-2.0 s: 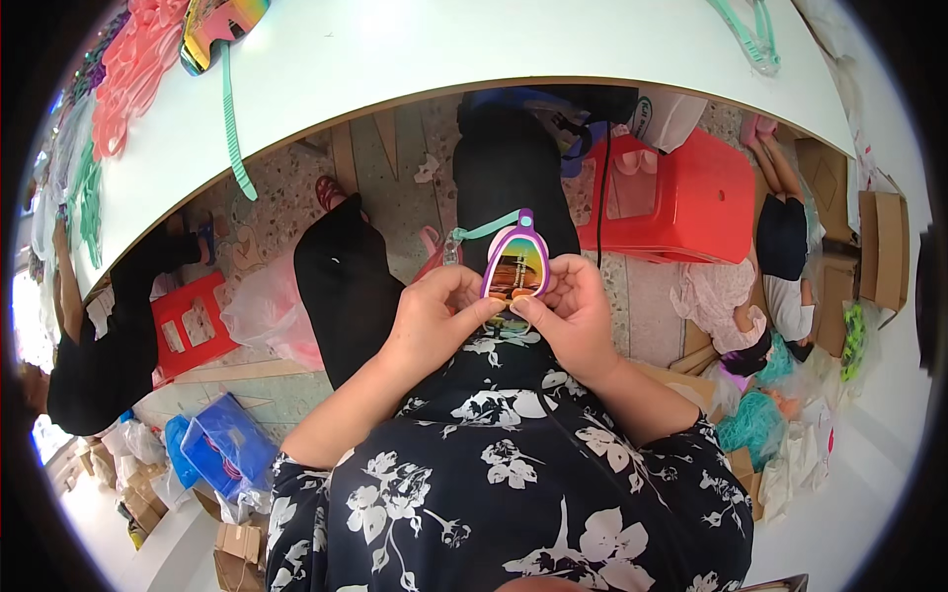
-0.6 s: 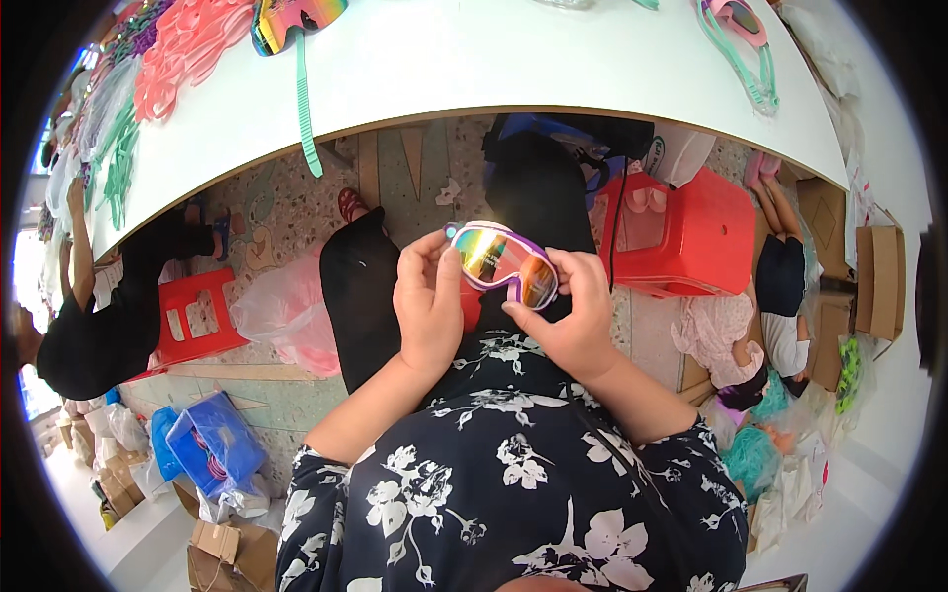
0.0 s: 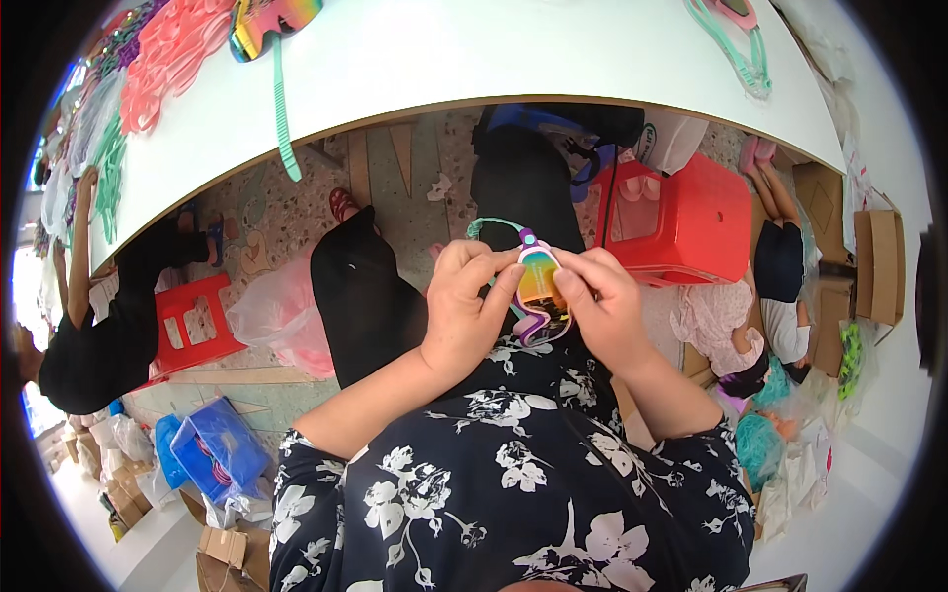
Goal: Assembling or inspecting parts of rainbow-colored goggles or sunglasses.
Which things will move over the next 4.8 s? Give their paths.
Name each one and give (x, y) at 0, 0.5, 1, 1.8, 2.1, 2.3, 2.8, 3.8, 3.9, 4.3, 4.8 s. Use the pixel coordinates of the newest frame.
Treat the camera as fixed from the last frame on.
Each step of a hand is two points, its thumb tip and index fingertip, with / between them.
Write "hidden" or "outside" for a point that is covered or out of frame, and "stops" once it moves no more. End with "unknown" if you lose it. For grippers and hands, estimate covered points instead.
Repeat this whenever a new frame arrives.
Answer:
purple-framed rainbow goggles with mint strap: (539, 289) (558, 294) (561, 304) (549, 286) (535, 284) (537, 284) (505, 314) (500, 319) (504, 315) (503, 317) (508, 305)
left hand: (514, 273)/(514, 257) (550, 267)/(541, 269) (556, 285)/(549, 282) (528, 282)/(514, 280) (519, 291)/(511, 290) (524, 288)/(509, 283) (501, 320)/(493, 275) (496, 345)/(481, 294) (484, 348)/(477, 310) (483, 348)/(474, 328) (506, 330)/(494, 285)
right hand: (557, 279)/(552, 256) (568, 269)/(564, 266) (572, 301)/(554, 286) (548, 311)/(564, 256) (540, 304)/(552, 253) (541, 294)/(548, 245) (513, 298)/(515, 267) (514, 339)/(521, 295) (518, 334)/(522, 294) (511, 339)/(513, 302) (518, 329)/(519, 283)

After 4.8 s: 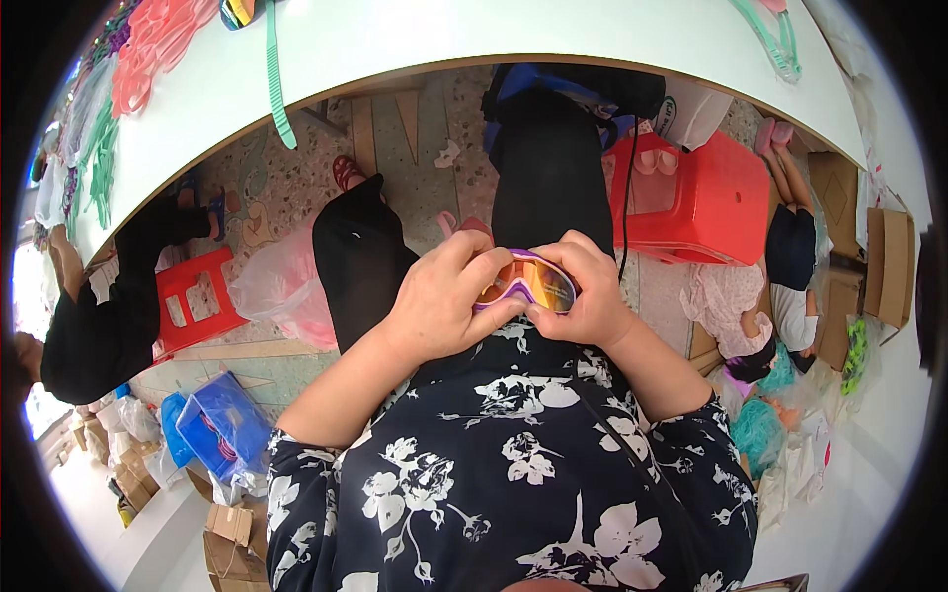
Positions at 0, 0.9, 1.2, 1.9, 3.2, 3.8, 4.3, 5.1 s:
purple-framed rainbow goggles with mint strap: (523, 281) (511, 282) (506, 300) (520, 293) (554, 292) (792, 35) (753, 3) outside
left hand: (520, 308)/(508, 259) (516, 297)/(500, 245) (492, 340)/(486, 269) (505, 315)/(496, 262) (524, 300)/(584, 259) (517, 228)/(520, 161) (469, 242)/(466, 213) unknown
right hand: (533, 307)/(535, 257) (528, 316)/(518, 258) (534, 333)/(522, 267) (520, 306)/(531, 260) (521, 213)/(501, 178) (823, 54)/(818, 61) (776, 22)/(787, 34) outside

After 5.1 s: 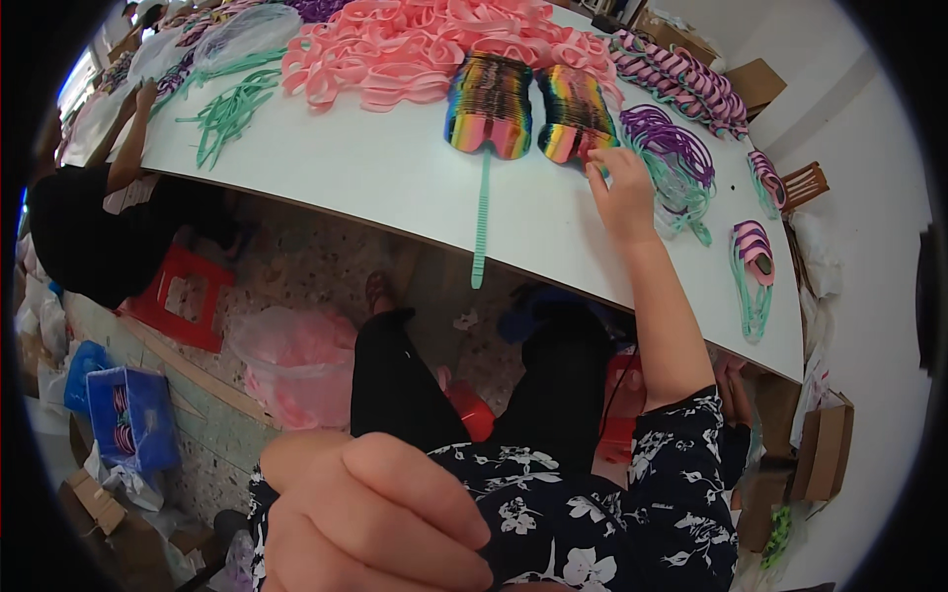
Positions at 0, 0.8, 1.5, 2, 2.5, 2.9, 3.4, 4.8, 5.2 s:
rainbow mirrored lens: hidden (573, 150) (574, 148) (600, 169) (561, 376) (528, 399) (536, 395) (539, 403) (517, 405)
pink silicone goggle gasket: hidden hidden (369, 132) (382, 123) (463, 299) (515, 380) (525, 380) (523, 391) (508, 386)
pink silicone goggle gasket: hidden hidden (397, 135) (406, 135) (366, 140) stops
left hand: outside (363, 79)/(370, 70) (355, 153)/(351, 144) (393, 126)/(397, 112) (464, 318)/(457, 231) (497, 378)/(496, 354) (516, 359)/(516, 356) (513, 388)/(531, 377) (482, 397)/(498, 375)
right hand: (592, 171)/(595, 153) (587, 164)/(595, 140) (575, 163)/(585, 140) (601, 196)/(627, 183) (564, 392)/(581, 360) (535, 422)/(550, 395) (543, 418)/(561, 394) (541, 424)/(564, 400) (533, 424)/(551, 404)

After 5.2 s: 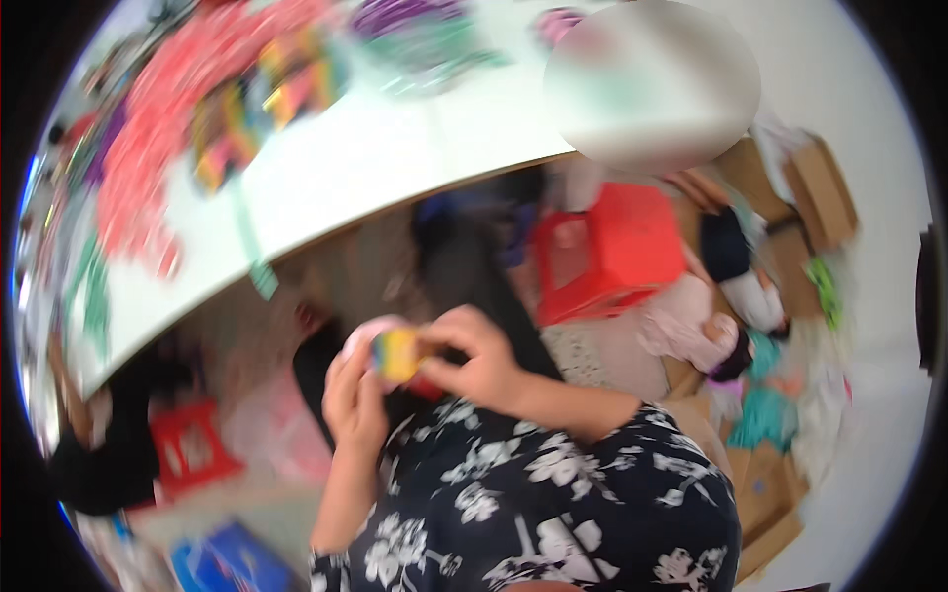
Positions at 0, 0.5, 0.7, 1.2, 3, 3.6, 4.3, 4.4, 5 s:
rainbow mirrored lens: (397, 354) (390, 343) (389, 346) (396, 359) (397, 382) (391, 402) (383, 388) (379, 391) (370, 394)
pink silicone goggle gasket: (375, 343) (375, 339) (375, 341) (381, 361) (384, 386) (390, 408) (385, 394) (381, 396) (371, 400)
left hand: (363, 368)/(363, 338) (350, 359)/(346, 326) (353, 359)/(349, 324) (402, 385)/(370, 333) (418, 415)/(394, 357) (399, 441)/(384, 375) (387, 416)/(371, 361) (385, 417)/(367, 361) (378, 424)/(358, 365)
right hand: (426, 361)/(424, 334) (424, 357)/(420, 323) (423, 357)/(419, 325) (426, 367)/(421, 337) (426, 388)/(413, 359) (426, 384)/(404, 371) (420, 401)/(400, 368) (422, 416)/(396, 368) (415, 430)/(384, 369)

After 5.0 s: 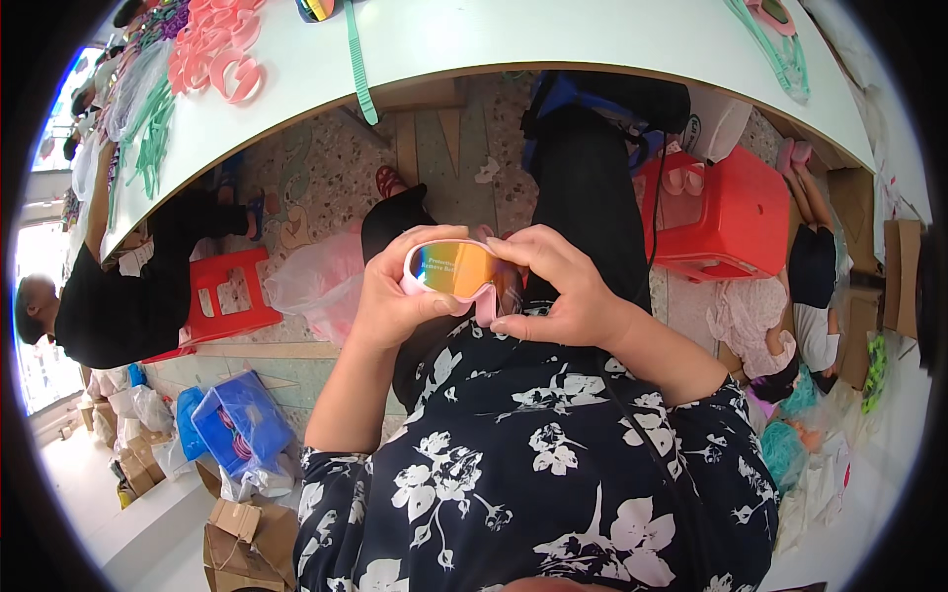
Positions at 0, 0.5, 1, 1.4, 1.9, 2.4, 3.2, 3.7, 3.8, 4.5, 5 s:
rainbow mirrored lens: (464, 269) (469, 259) (495, 274) (500, 281) (488, 275) (488, 268) (496, 254) (497, 256) (503, 258) (516, 284) (512, 283)
pink silicone goggle gasket: (462, 277) (466, 268) (495, 286) (499, 290) (488, 285) (488, 279) (499, 269) (502, 271) (506, 274) (514, 294) (510, 294)
left hand: (463, 307)/(457, 233) (462, 296)/(459, 224) (490, 294)/(476, 245) (483, 302)/(478, 251) (470, 297)/(459, 247) (467, 289)/(455, 242) (458, 268)/(453, 242) (476, 278)/(458, 240) (480, 280)/(460, 240) (499, 310)/(477, 255) (487, 299)/(471, 251)
right hand: (501, 327)/(492, 245) (508, 313)/(510, 251) (524, 318)/(507, 251) (528, 249)/(497, 248) (556, 245)/(512, 244) (562, 246)/(525, 242) (562, 257)/(531, 236) (561, 251)/(531, 234) (563, 253)/(533, 236) (559, 246)/(529, 248) (575, 258)/(539, 255)

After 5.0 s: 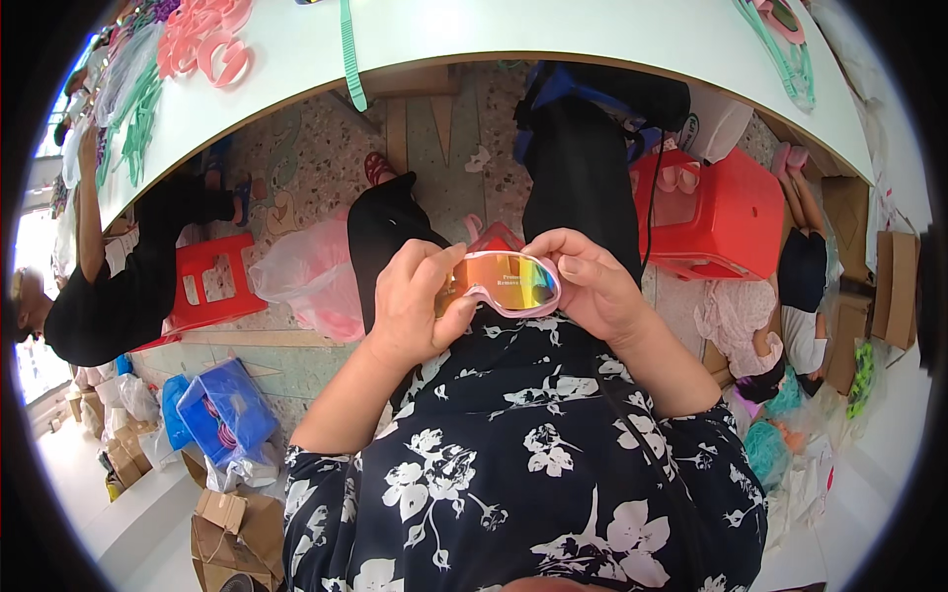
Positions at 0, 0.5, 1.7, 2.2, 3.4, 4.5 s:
rainbow mirrored lens: (501, 280) (481, 263) (491, 212) (514, 226) (536, 241) (527, 281)
pink silicone goggle gasket: (499, 292) (487, 277) (496, 228) (518, 241) (543, 257) (524, 292)
left hand: (475, 296)/(459, 246) (453, 283)/(433, 240) (480, 241)/(447, 209) (502, 251)/(475, 218) (536, 281)/(491, 230) (519, 303)/(497, 270)
right hand: (568, 256)/(530, 251) (568, 262)/(525, 243) (531, 296)/(530, 213) (565, 229)/(546, 231) (526, 265)/(530, 232) (522, 294)/(529, 255)

